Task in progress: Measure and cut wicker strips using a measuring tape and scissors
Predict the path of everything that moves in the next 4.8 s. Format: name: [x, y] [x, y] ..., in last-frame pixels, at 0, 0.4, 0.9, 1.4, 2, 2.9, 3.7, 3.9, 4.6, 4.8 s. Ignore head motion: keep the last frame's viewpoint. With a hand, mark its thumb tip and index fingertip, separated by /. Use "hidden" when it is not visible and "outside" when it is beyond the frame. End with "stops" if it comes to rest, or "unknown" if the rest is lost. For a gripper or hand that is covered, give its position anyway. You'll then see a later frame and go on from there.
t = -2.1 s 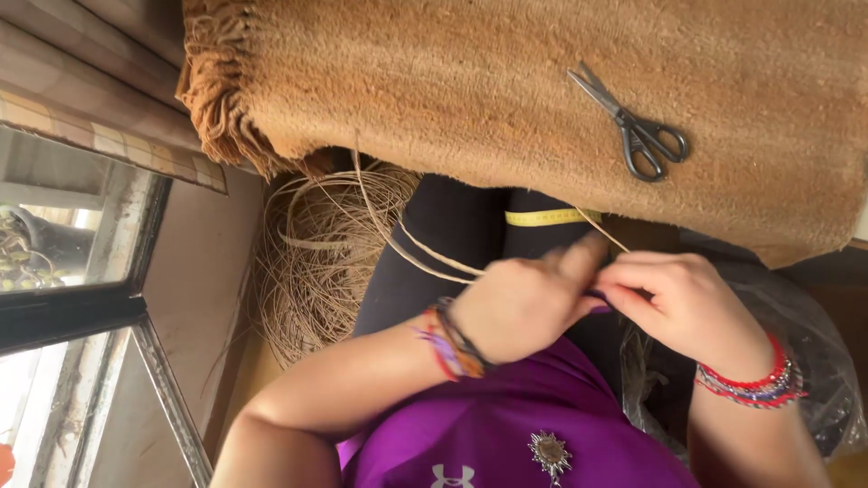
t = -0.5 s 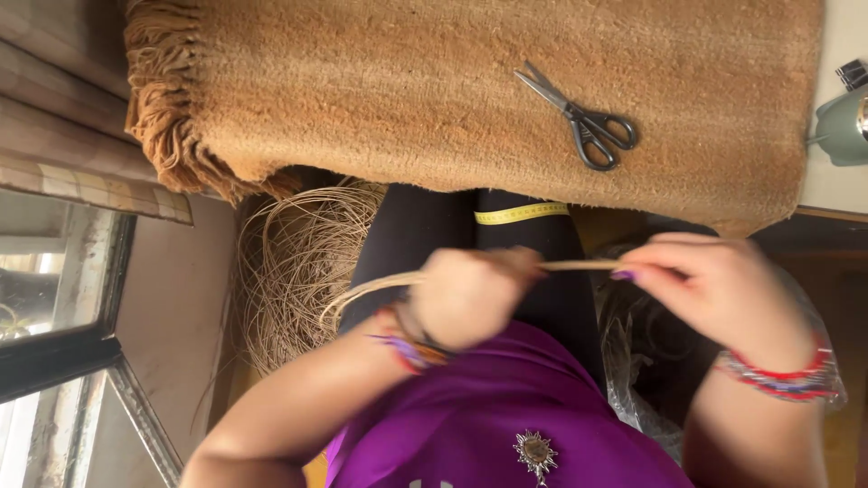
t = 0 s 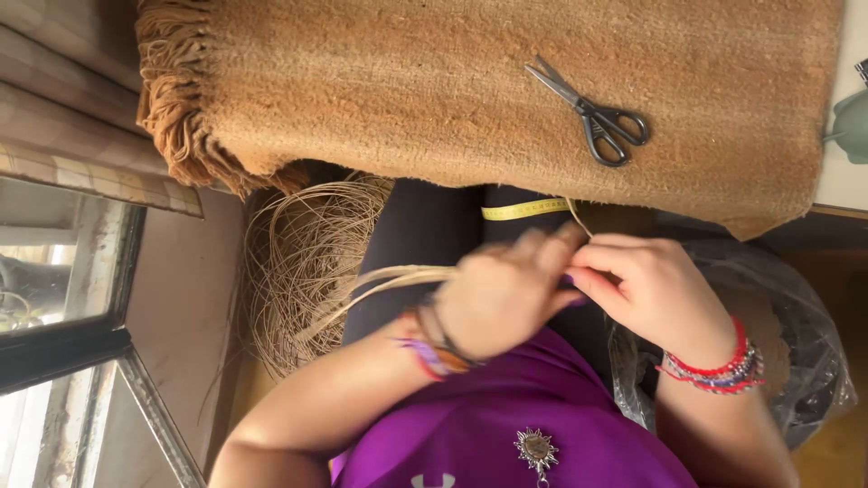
black-handled scissors: [590, 111] [590, 111] [590, 111] [590, 111] [590, 111] [590, 111] [587, 112] [589, 143] [521, 253] [523, 266]
bunch of wicker strips: [441, 274] [511, 229] [512, 240] [544, 265] [412, 274] [468, 236] [488, 220] [456, 207] [495, 245] [500, 267]
left hand: [581, 299]/[578, 230] [393, 229]/[387, 223] [439, 253]/[445, 247] [556, 276]/[544, 233] [540, 306]/[541, 229] [362, 222]/[358, 228] [479, 229]/[482, 249] [447, 215]/[454, 241] [482, 259]/[488, 282] [494, 279]/[500, 305]
right hand: [573, 274]/[591, 286] [704, 278]/[697, 268] [667, 261]/[663, 254] [569, 269]/[565, 269] [558, 273]/[556, 278] [609, 265]/[603, 270] [609, 156]/[613, 115] [618, 179]/[613, 141] [520, 301]/[522, 286] [534, 312]/[526, 310]

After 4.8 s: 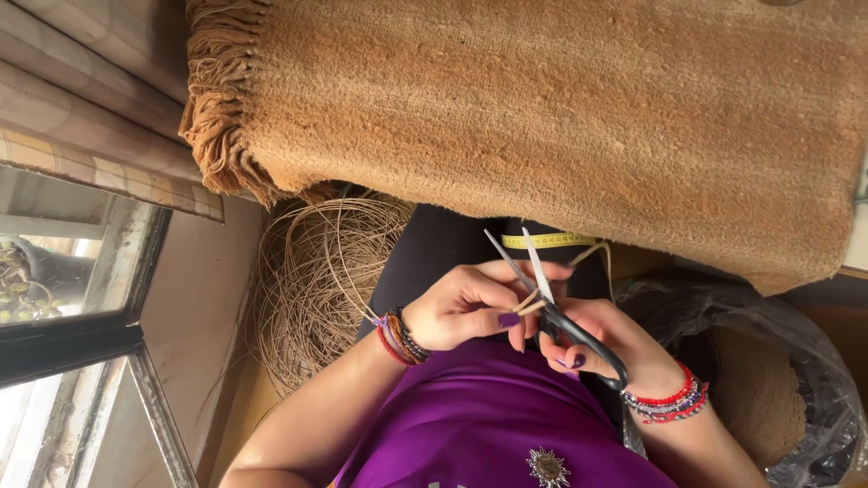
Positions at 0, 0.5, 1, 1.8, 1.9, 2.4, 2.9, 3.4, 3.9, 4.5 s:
black-handled scissors: [551, 310] [584, 176] stops
bunch of wicker strips: [525, 308] [508, 260] [512, 212] [512, 233] [495, 224] [535, 295] [556, 253] [458, 310] [545, 251] [550, 252]
left hand: [519, 319]/[522, 346] [498, 275]/[516, 296] [518, 221]/[542, 214] [464, 178]/[486, 181] [392, 154]/[415, 159] [479, 246]/[470, 185] [381, 243]/[421, 221] [618, 334]/[594, 305] [413, 251]/[416, 228] [386, 241]/[398, 229]
right hand: [557, 356]/[547, 351] [617, 203]/[613, 165] [546, 252]/[531, 255] [552, 267]/[540, 292] [583, 276]/[576, 301] [613, 309]/[616, 314] [739, 316]/[744, 328] [612, 326]/[617, 328] [704, 308]/[701, 308] [743, 308]/[737, 324]

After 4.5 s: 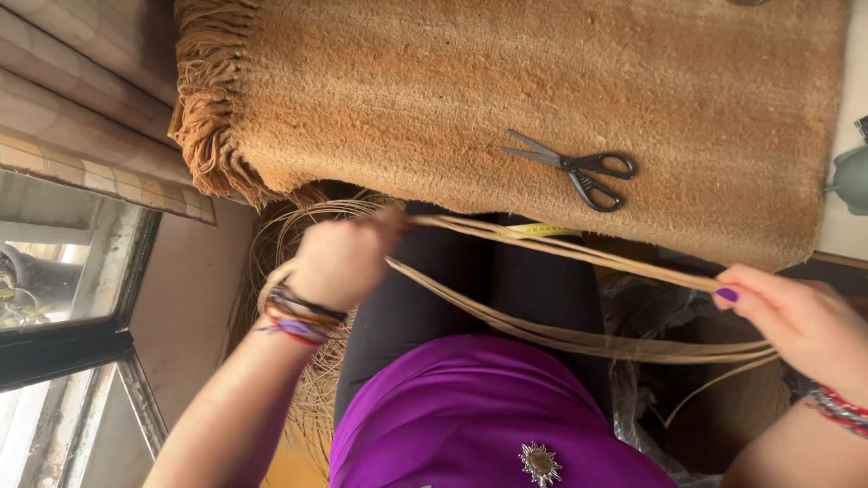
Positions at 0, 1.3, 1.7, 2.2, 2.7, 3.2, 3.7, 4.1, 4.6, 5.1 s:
black-handled scissors: [570, 164] [570, 164] [570, 164] [570, 164] [570, 164] [570, 164] [571, 156] [593, 171] [544, 270] [556, 253]
bunch of wicker strips: [542, 245] [554, 266] [509, 262] [498, 236] [530, 279] [483, 245] [520, 238] [479, 223] [513, 256] [513, 244]
left hand: [379, 238]/[391, 226] [490, 278]/[511, 270] [492, 275]/[488, 207] [374, 230]/[386, 221] [494, 292]/[508, 284] [429, 245]/[438, 233] [511, 244]/[509, 243] [472, 228]/[472, 233] [501, 260]/[500, 267] [505, 256]/[507, 278]
right hand: [731, 296]/[725, 311] [649, 290]/[640, 290] [603, 283]/[603, 280] [663, 276]/[659, 281] [579, 289]/[576, 296] [597, 272]/[599, 271] [597, 199]/[597, 156] [613, 220]/[615, 173] [535, 327]/[522, 288] [551, 306]/[546, 293]

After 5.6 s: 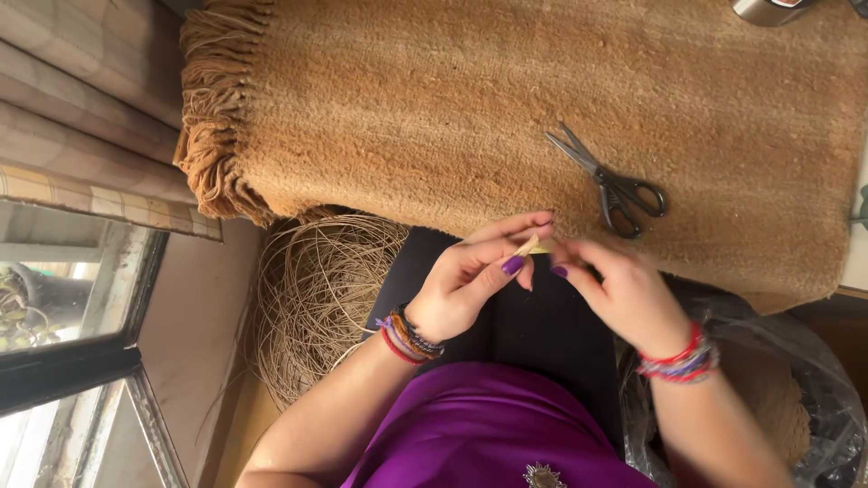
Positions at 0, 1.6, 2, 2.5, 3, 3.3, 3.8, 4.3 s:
bunch of wicker strips: [523, 249] [449, 311] [540, 275] [450, 344] [539, 272] [442, 326] [543, 253] [539, 265]
left hand: [522, 263]/[535, 287] [581, 334]/[578, 253] [390, 269]/[434, 243] [610, 372]/[608, 309] [375, 252]/[384, 242] [592, 343]/[585, 288] [416, 273]/[412, 243] [421, 258]/[439, 244]
right hand: [561, 265]/[554, 248] [590, 332]/[600, 339] [723, 338]/[729, 343] [619, 349]/[626, 352] [727, 345]/[727, 346] [608, 329]/[617, 331] [720, 339]/[728, 344] [696, 312]/[710, 329]

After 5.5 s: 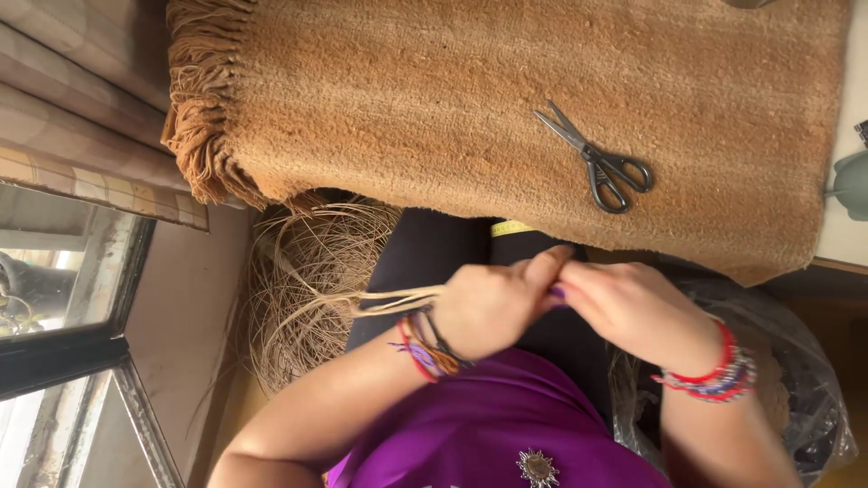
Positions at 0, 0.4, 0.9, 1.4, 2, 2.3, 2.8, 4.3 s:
black-handled scissors: [593, 153] [593, 153] [593, 153] [608, 179] [568, 287] [568, 293] [591, 266] [600, 174]
bunch of wicker strips: [427, 294] [495, 253] [416, 311] [473, 231] [520, 281] [523, 288] [528, 255] [493, 227]
left hand: [558, 304]/[560, 253] [389, 248]/[425, 230] [542, 281]/[536, 265] [470, 240]/[471, 259] [512, 284]/[505, 308] [515, 289]/[501, 315] [516, 276]/[508, 302] [490, 214]/[512, 217]
right hand: [567, 295]/[575, 297] [631, 290]/[640, 299] [575, 262]/[553, 249] [625, 218]/[628, 187] [575, 345]/[542, 308] [565, 343]/[555, 323] [594, 301]/[577, 296] [512, 264]/[509, 275]

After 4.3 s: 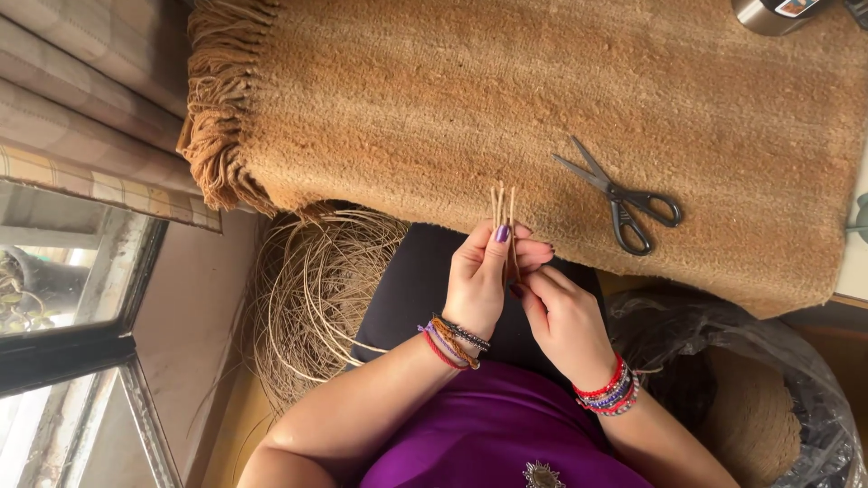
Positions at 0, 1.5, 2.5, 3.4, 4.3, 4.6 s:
bunch of wicker strips: [506, 244] [539, 268] [567, 321] [594, 328] [558, 286] [525, 279]
left hand: [503, 231]/[526, 235] [397, 253]/[397, 229] [562, 343]/[568, 270] [583, 342]/[576, 319] [472, 292]/[505, 263] [436, 273]/[438, 250]
right hand: [524, 283]/[520, 293] [715, 344]/[716, 358] [626, 338]/[642, 346] [637, 344]/[640, 341] [714, 340]/[717, 338] [709, 341]/[705, 340]

